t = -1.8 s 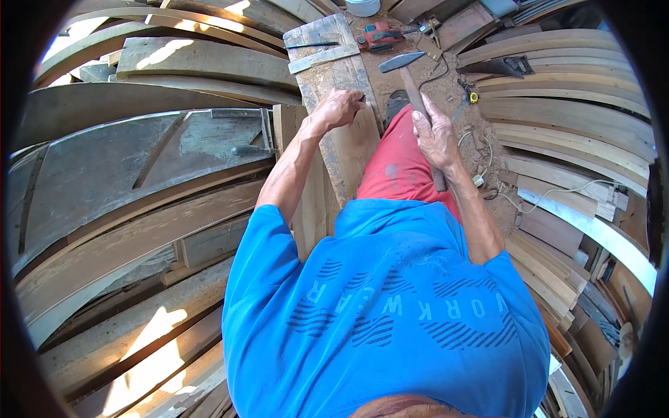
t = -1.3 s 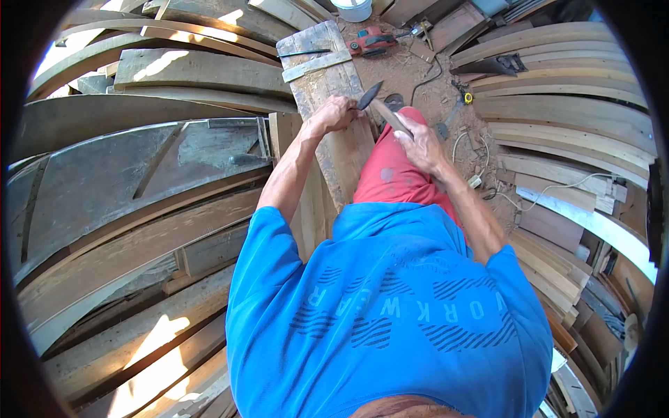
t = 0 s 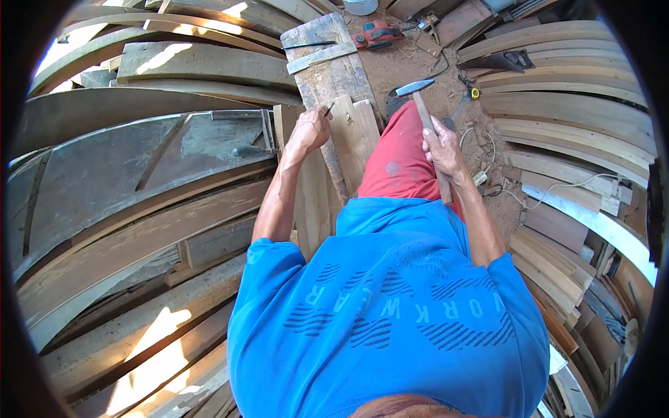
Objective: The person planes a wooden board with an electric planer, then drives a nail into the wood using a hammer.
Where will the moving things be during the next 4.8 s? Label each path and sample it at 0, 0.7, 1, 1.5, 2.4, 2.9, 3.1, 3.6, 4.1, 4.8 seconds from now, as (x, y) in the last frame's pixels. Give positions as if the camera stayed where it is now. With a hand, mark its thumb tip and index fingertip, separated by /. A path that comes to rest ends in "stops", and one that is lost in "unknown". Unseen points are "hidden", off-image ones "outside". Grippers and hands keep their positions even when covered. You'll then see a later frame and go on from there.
wooden-handled hammer: (424, 113) (417, 107) (404, 89) (389, 84) (420, 87) (420, 99) (429, 105) (404, 84) (373, 81) (396, 80)
small dark metal chisel or nail: (328, 109) (321, 87) (344, 107) (347, 104) (363, 101) (378, 108) (368, 107) (342, 106) (344, 105) (341, 100)
left hand: (328, 120)/(328, 119) (329, 89)/(331, 88) (347, 102)/(343, 106) (350, 105)/(349, 106) (363, 108)/(358, 108) (375, 115)/(368, 112) (363, 108)/(357, 105) (343, 109)/(341, 112) stops
right hand: (424, 130)/(421, 115) (418, 127)/(417, 108) (409, 117)/(412, 95) (400, 108)/(399, 83) (412, 109)/(416, 90) (420, 115)/(417, 100) (430, 121)/(427, 106) (408, 109)/(408, 87) (385, 106)/(380, 78) (399, 99)/(400, 83)

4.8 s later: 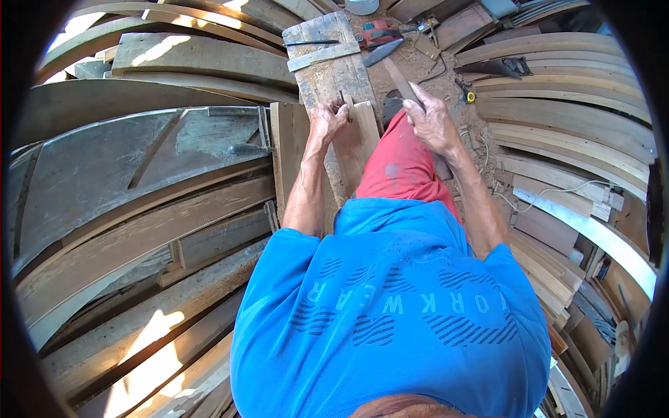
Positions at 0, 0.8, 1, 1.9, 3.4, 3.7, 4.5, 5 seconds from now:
wooden-handled hammer: (402, 84) (417, 110) (397, 101) (348, 81) (346, 79) (360, 53) (326, 94) (332, 112)
small dark metal chisel or nail: (342, 100) (316, 116) (305, 122) hidden (337, 153) (346, 146) (338, 137) (340, 132)
left hand: (347, 107)/(345, 110) (322, 123)/(325, 126) (312, 126)/(314, 122) (350, 144)/(352, 125) (336, 146)/(326, 145) (345, 138)/(340, 139) (341, 126)/(340, 129) (345, 126)/(343, 128)
right hand: (405, 103)/(406, 87) (421, 129)/(421, 110) (407, 121)/(405, 95) (380, 81)/(375, 64) (380, 84)/(367, 72) (390, 61)/(376, 56) (356, 80)/(318, 82) (360, 88)/(329, 98)

